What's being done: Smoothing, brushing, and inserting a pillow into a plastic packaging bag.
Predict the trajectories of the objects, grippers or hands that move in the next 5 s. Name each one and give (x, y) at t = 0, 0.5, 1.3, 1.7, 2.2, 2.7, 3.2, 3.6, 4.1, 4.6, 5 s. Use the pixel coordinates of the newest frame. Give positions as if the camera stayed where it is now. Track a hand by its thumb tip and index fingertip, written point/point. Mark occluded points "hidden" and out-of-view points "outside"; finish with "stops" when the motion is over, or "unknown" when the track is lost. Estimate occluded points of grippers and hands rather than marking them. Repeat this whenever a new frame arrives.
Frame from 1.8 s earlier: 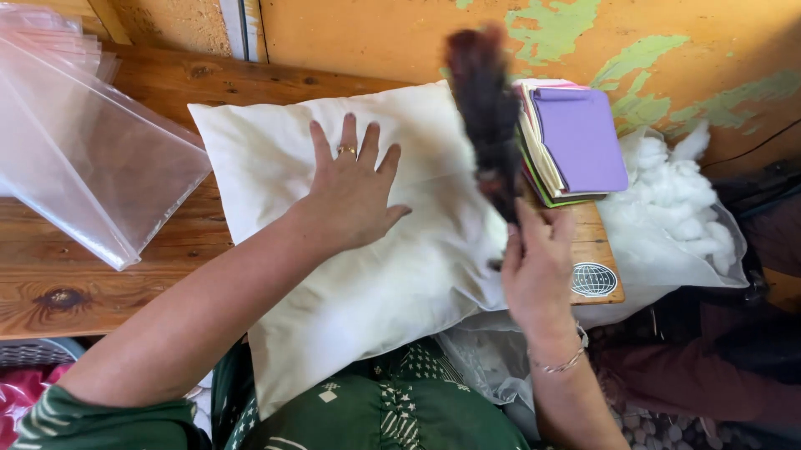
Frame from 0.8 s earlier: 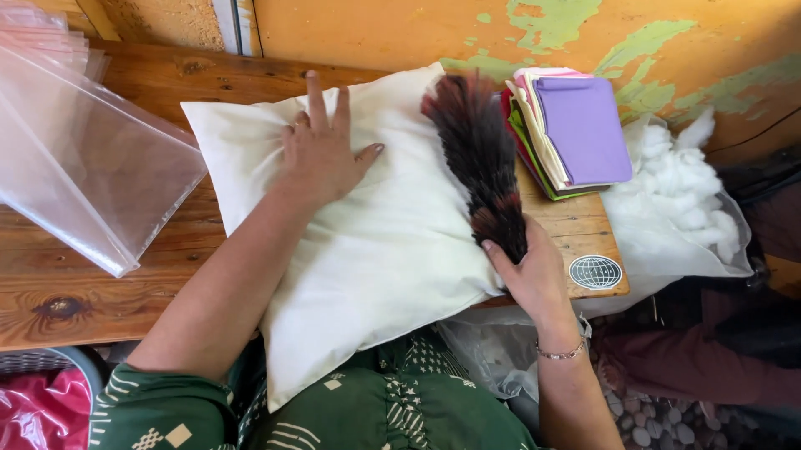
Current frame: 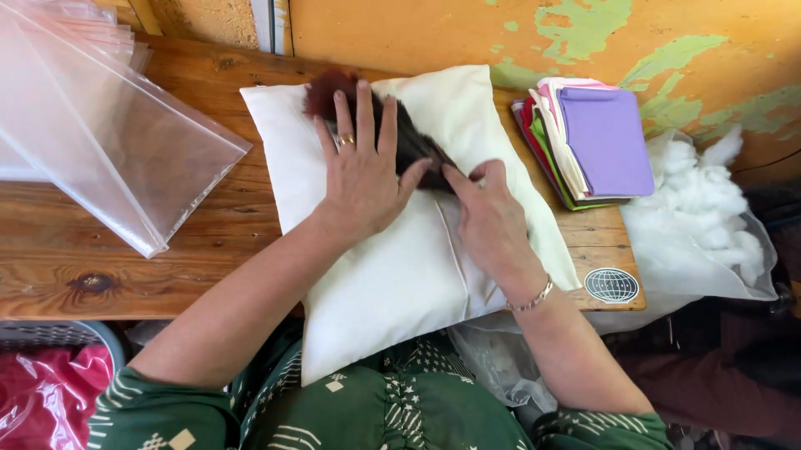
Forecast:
white square pillow: (400, 219) (397, 211) (405, 207) (422, 206) (406, 226) (419, 228) (388, 249) (398, 242) (397, 241) (402, 250) (417, 185)
dark feather duster: (407, 148) (511, 108) (544, 160) (570, 70) (415, 143) (522, 167) (438, 122) (532, 159) (534, 162) (517, 155) (507, 62)
left hand: (429, 160)/(389, 96) (421, 188)/(398, 137) (398, 181)/(381, 165) (431, 213)/(409, 204) (438, 157)/(404, 111) (389, 164)/(373, 149) (426, 171)/(414, 117) (428, 199)/(420, 158) (419, 191)/(411, 145) (340, 151)/(344, 156) (333, 134)/(315, 147)
right hand: (465, 196)/(448, 168) (546, 208)/(544, 174) (532, 234)/(551, 212) (577, 116)/(585, 102) (479, 213)/(459, 181) (507, 253)/(535, 210) (521, 217)/(506, 190) (569, 216)/(560, 198) (558, 222)/(551, 202) (508, 245)/(521, 220) (549, 125)/(543, 99)

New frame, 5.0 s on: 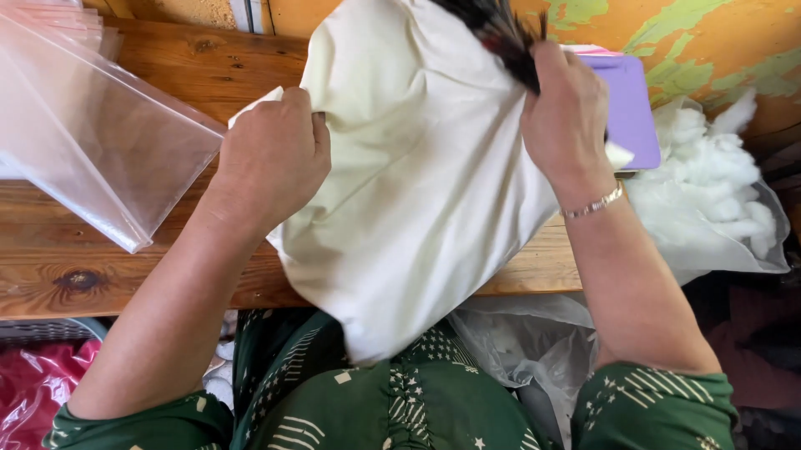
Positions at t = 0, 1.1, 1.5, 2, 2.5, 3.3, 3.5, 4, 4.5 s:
white square pillow: (407, 169) (410, 209) (398, 216) (362, 203) (360, 202) (373, 208) (409, 176) (374, 202) (380, 200)
dark feather duster: (501, 31) (544, 136) (475, 113) (422, 137) (378, 167) (462, 141) (502, 61) (395, 137) (496, 114)
left hand: (316, 117)/(299, 132) (408, 187)/(384, 146) (341, 155)/(325, 118) (372, 171)/(358, 128) (363, 179)/(356, 149) (338, 137)/(329, 137) (347, 112)/(326, 131) (409, 180)/(366, 112) (410, 201)/(386, 140)
right hand: (547, 98)/(541, 70) (569, 194)/(572, 188) (502, 209)/(514, 182) (500, 209)/(481, 189) (477, 233)/(452, 212) (529, 220)/(533, 192) (581, 127)/(578, 106) (470, 182)/(462, 157) (545, 182)/(540, 164)

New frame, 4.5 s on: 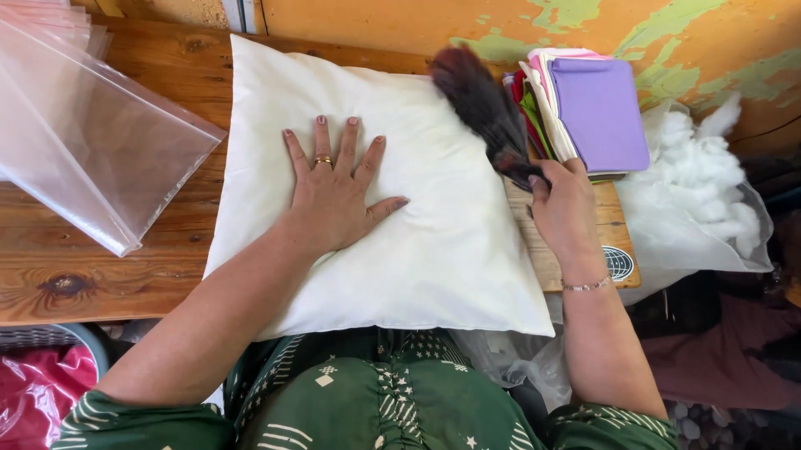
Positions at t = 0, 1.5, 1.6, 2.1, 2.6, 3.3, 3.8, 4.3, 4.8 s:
white square pillow: (373, 200) (365, 199) (365, 199) (374, 204) (458, 43) (372, 162) (360, 165) (356, 162) (351, 162)
dark feather duster: (488, 115) (524, 135) (521, 131) (527, 156) (527, 156) (558, 130) (437, 122) (299, 199) (362, 86)
left hand: (403, 201)/(379, 140) (365, 150)/(321, 113) (344, 148)/(285, 112) (293, 152)/(255, 131) unknown
right hand: (537, 182)/(532, 165) (560, 206)/(551, 173) (547, 193)/(540, 174) (460, 173)/(467, 172) (568, 98)/(580, 76) (588, 198)/(590, 179) (513, 178)/(499, 162) (410, 182)/(378, 171) (451, 165)/(434, 138)

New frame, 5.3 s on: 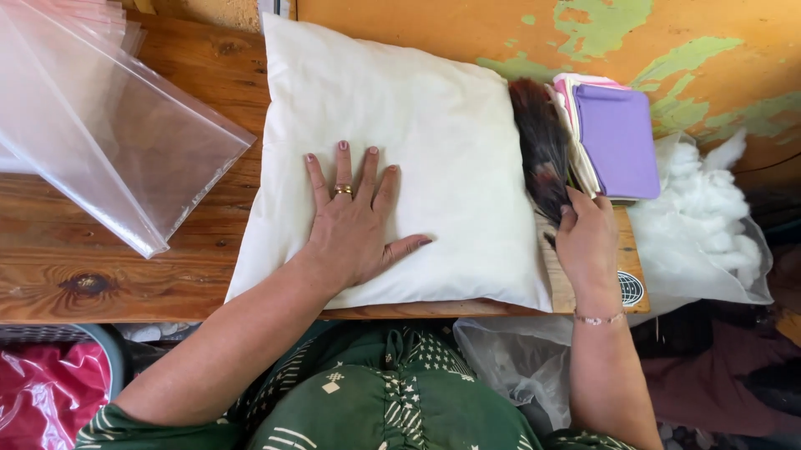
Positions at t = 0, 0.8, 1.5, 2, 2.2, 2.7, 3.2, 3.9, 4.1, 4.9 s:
white square pillow: (392, 177) (404, 175) (442, 126) (425, 133) (419, 131) (427, 135) (419, 132) (410, 232) stops
dark feather duster: (542, 153) (524, 126) (598, 103) (453, 163) (534, 154) (481, 152) (543, 155) (517, 258) (482, 207) (417, 183)
left hand: (430, 237)/(392, 166) (348, 169)/(287, 115) (361, 99)/(304, 33) (403, 166)/(384, 121) (406, 166)/(382, 116) (373, 135)/(355, 96) (416, 166)/(371, 117) (385, 244)/(375, 244) (397, 199)/(384, 176) (400, 215)/(367, 112)
right hand: (565, 209)/(565, 188) (522, 187)/(539, 176) (577, 154)/(596, 137) (509, 242)/(498, 210) (561, 232)/(557, 208) (500, 247)/(498, 214) (565, 235)/(563, 213) (590, 318)/(589, 285) (546, 274)/(545, 249) (483, 209)/(460, 181)

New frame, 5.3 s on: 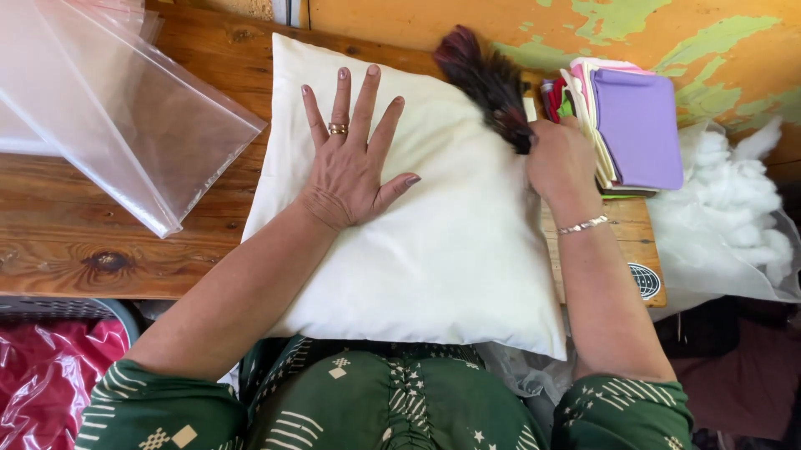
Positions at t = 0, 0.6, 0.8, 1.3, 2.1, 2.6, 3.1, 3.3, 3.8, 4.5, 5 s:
white square pillow: (400, 206) (400, 208) (400, 208) (411, 212) (412, 165) (405, 165) stops
dark feather duster: (491, 90) (553, 134) (551, 128) (566, 150) stops
left hand: (416, 180)/(400, 104) (412, 171)/(391, 117) (407, 162)/(383, 113) (348, 127)/(325, 102) (437, 98)/(419, 52) (418, 120)/(403, 79) (410, 107)/(391, 77) (413, 137)/(396, 99) (411, 140)/(393, 101) (409, 146)/(393, 106) unknown
right hand: (540, 146)/(530, 135) (575, 201)/(569, 182) (557, 188)/(572, 187) (504, 169)/(510, 159) (457, 102)/(483, 66) (433, 120)/(456, 89) (440, 122)/(460, 91) stops

